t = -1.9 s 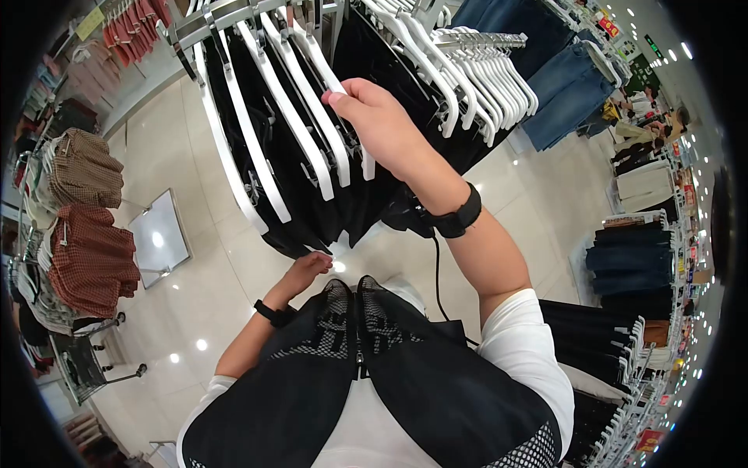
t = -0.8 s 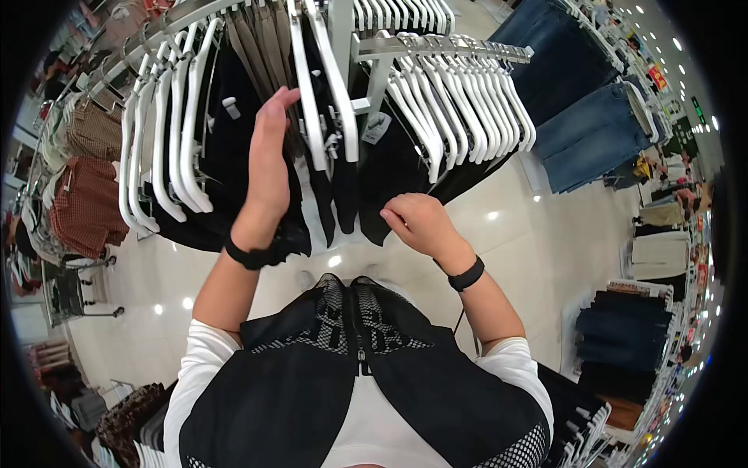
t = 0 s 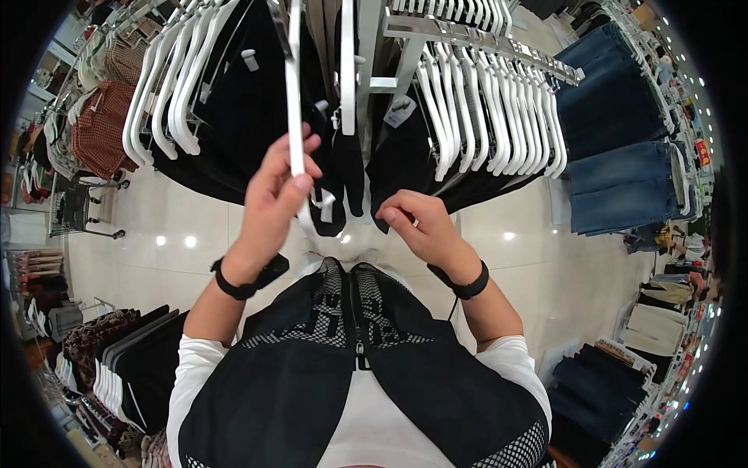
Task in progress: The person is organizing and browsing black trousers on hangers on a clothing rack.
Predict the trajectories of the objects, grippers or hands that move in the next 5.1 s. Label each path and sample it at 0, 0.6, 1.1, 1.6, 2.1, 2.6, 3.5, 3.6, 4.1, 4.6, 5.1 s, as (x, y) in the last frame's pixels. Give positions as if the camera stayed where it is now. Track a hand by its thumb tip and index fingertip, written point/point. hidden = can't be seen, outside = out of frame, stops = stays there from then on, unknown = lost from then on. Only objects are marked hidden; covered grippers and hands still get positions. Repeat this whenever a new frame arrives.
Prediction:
navy trousers on white hanger: (306, 146) (319, 165) (332, 217) (360, 260) (365, 275) (396, 199) (318, 230) (310, 220) (346, 211) (360, 270) (443, 244)
left hand: (303, 175)/(316, 164) (308, 266)/(308, 245) (275, 210)/(284, 199) (308, 216)/(315, 204) (323, 213)/(323, 184) (319, 263)/(320, 227) (277, 218)/(284, 199) (261, 207)/(279, 196) (267, 215)/(280, 212) (274, 206)/(286, 203) (303, 286)/(313, 269)
right hand: (384, 214)/(385, 213) (296, 206)/(306, 197) (352, 274)/(369, 273) (421, 334)/(441, 338) (470, 330)/(492, 326) (530, 206)/(544, 207) (393, 268)/(415, 275) (380, 257)/(400, 264) (430, 261)/(442, 263) (443, 335)/(461, 332) (587, 301)/(581, 297)

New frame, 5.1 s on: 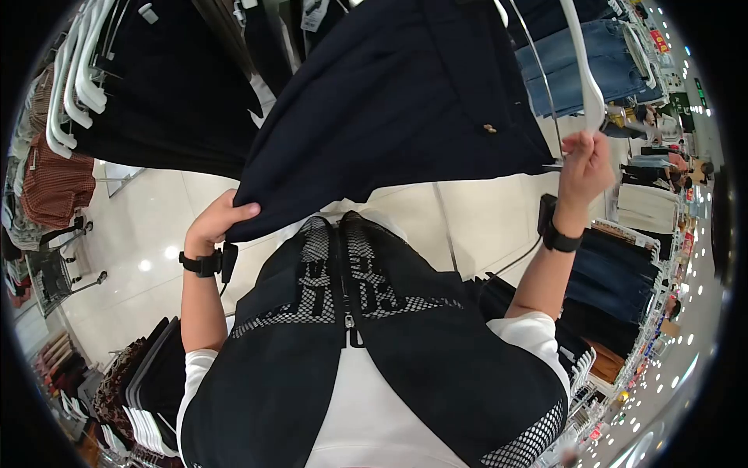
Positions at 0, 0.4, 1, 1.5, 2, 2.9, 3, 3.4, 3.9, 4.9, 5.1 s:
navy trousers on white hanger: (397, 111) (376, 115) (287, 231) (317, 153) (320, 155) (280, 85) (265, 81) (223, 30) (200, 21) (187, 74) (187, 74)
navy trousers with gold bow on white hanger: (254, 2) (254, 2) (254, 2) (254, 2) (254, 2) (254, 2) (254, 2) (254, 2) (254, 2) (261, 21) (294, 57)
left hand: (258, 209)/(268, 193) (263, 191)/(263, 180) (183, 138)/(196, 116) (202, 150)/(220, 143) (211, 144)/(228, 140) (249, 163)/(247, 164) (246, 172)/(242, 173) (223, 173)/(224, 170) (203, 171)/(207, 165) (211, 164)/(219, 162) (222, 164)/(228, 164)
right hand: (583, 128)/(575, 130) (556, 123)/(552, 128) (407, 222)/(425, 220) (424, 180)/(436, 188) (405, 222)/(427, 226) (273, 115)/(264, 109) (239, 102)/(229, 93) (123, 27)/(132, 20) (109, 20)/(116, 13) outside (332, 39)/(356, 70)

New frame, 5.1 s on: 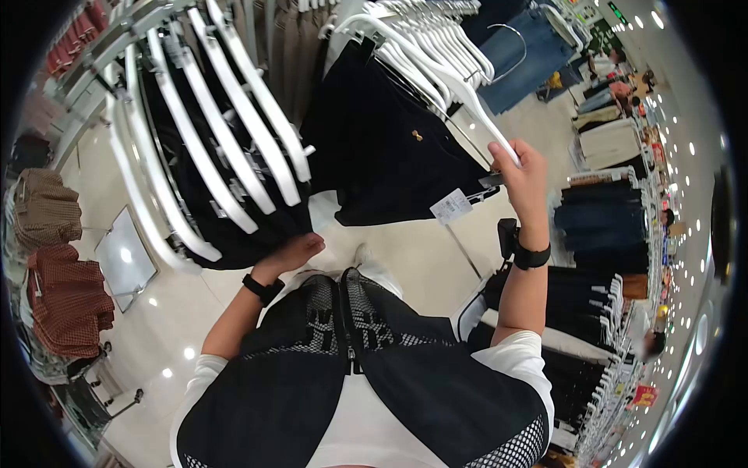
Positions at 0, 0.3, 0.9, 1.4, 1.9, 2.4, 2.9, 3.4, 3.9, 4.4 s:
navy trousers with gold bow on white hanger: (392, 140) (429, 190) (425, 258) (454, 185) (447, 185) (431, 180) (430, 193) (481, 190) (487, 181) (496, 196)
left hand: (322, 245)/(322, 244) (351, 232)/(338, 208) (369, 210)/(369, 205) (391, 206)/(391, 208) (380, 203)/(382, 204) (355, 194)/(363, 197) (352, 235)/(349, 222) (341, 265)/(332, 252) (345, 216)/(351, 217) (404, 256)/(404, 254)
right hand: (491, 145)/(496, 159) (513, 209)/(525, 210) (527, 264)/(532, 257) (551, 169)/(548, 174) (546, 162)/(542, 168) (540, 168)/(536, 175) (549, 193)/(543, 199) (603, 215)/(594, 222) (593, 192)/(586, 197) (574, 197)/(573, 196)

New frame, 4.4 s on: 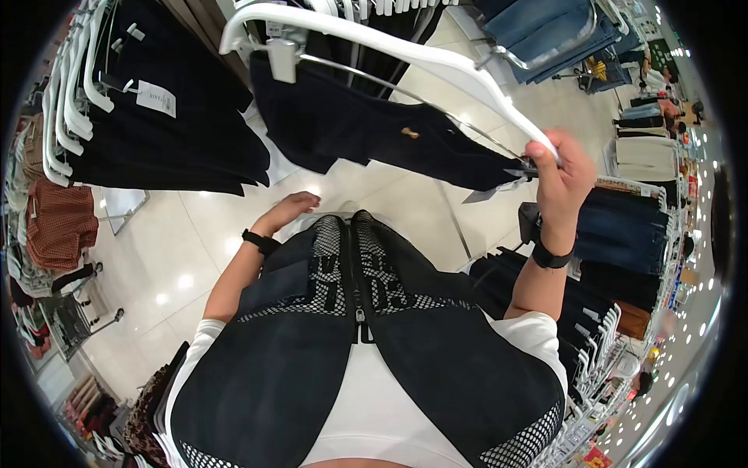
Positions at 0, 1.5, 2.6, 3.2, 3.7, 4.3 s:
navy trousers with gold bow on white hanger: (380, 123) (316, 119) (262, 186) (332, 139) (284, 110) (192, 39)
left hand: (313, 200)/(318, 200) (230, 165)/(246, 164) (235, 129)/(239, 118) (267, 154)/(264, 158) (268, 180)/(263, 171) (208, 177)/(214, 174)
right hand: (525, 140)/(531, 142) (432, 83)/(447, 91) (308, 237)/(339, 231) (436, 142)/(454, 143) (354, 75)/(371, 79) outside

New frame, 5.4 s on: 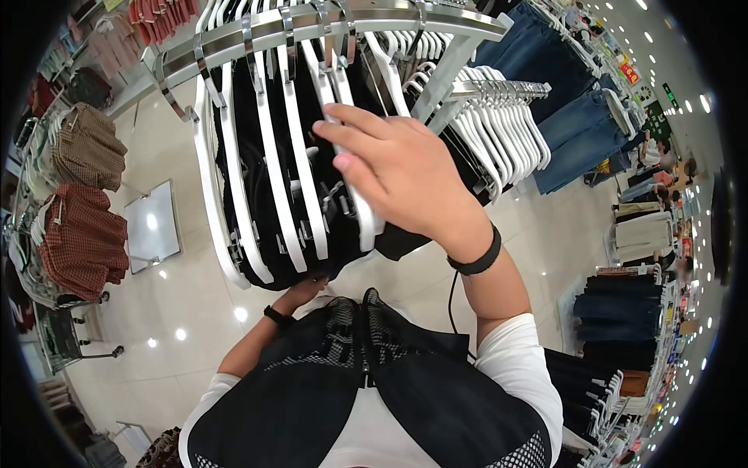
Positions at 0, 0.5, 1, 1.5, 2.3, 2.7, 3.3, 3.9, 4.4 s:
navy trousers on white hanger: (356, 146) (372, 113) (390, 120) (415, 142) stops
black trousers on white clip hanger: hidden hidden hidden hidden (528, 141) (528, 141) (529, 135) (522, 126) (522, 128)
left hand: (327, 280)/(327, 276) (327, 281)/(327, 281) (329, 284)/(330, 284) (345, 281)/(344, 280) (477, 210)/(449, 186) (488, 191)/(468, 166) (455, 178)/(440, 167) (446, 214)/(435, 209) (542, 172)/(535, 169)
right hand: (345, 164)/(329, 131) (388, 140)/(369, 109) (417, 150)/(399, 110) (433, 202)/(431, 169) (533, 244)/(535, 229) (537, 228)/(537, 218) (548, 149)/(548, 139) (547, 146)/(539, 131) (549, 154)/(539, 137)

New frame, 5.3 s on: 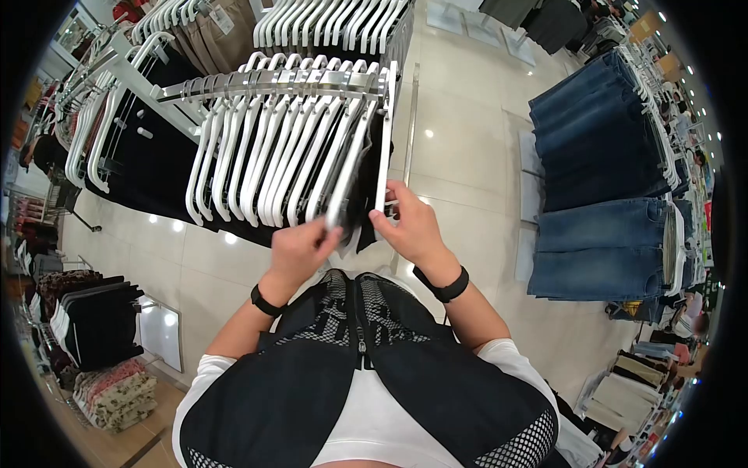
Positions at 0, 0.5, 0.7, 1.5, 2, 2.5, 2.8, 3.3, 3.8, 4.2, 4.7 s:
black trousers on white clip hanger: (381, 170) (385, 165) (379, 161) (372, 154) stops
grey trousers on white hanger: (351, 175) (372, 172) (366, 167) (360, 158) stops
grey trousers on white hanger: (327, 170) (341, 176) (351, 170) (357, 166) (349, 160) (323, 152) stops
black trousers on white clip hanger: (307, 166) (307, 166) (322, 163) (340, 165) (328, 166) (323, 136) (313, 147) stops
left hand: (337, 231)/(331, 224) (319, 225)/(319, 207) (339, 237)/(344, 209) (335, 245)/(346, 216) (317, 239)/(312, 206) (278, 230)/(278, 200) (264, 221)/(267, 195) (253, 222)/(251, 195) (249, 227)/(244, 197) (240, 226)/(236, 199) (220, 221)/(220, 199)
right hand: (372, 213)/(384, 190) (368, 207)/(393, 178) (355, 205)/(393, 157) (364, 206)/(384, 152) (350, 212)/(355, 168) (302, 213)/(300, 177) (283, 215)/(283, 181) (258, 218)/(269, 185) (246, 217)/(258, 181) (238, 225)/(244, 186) (227, 225)/(235, 186)

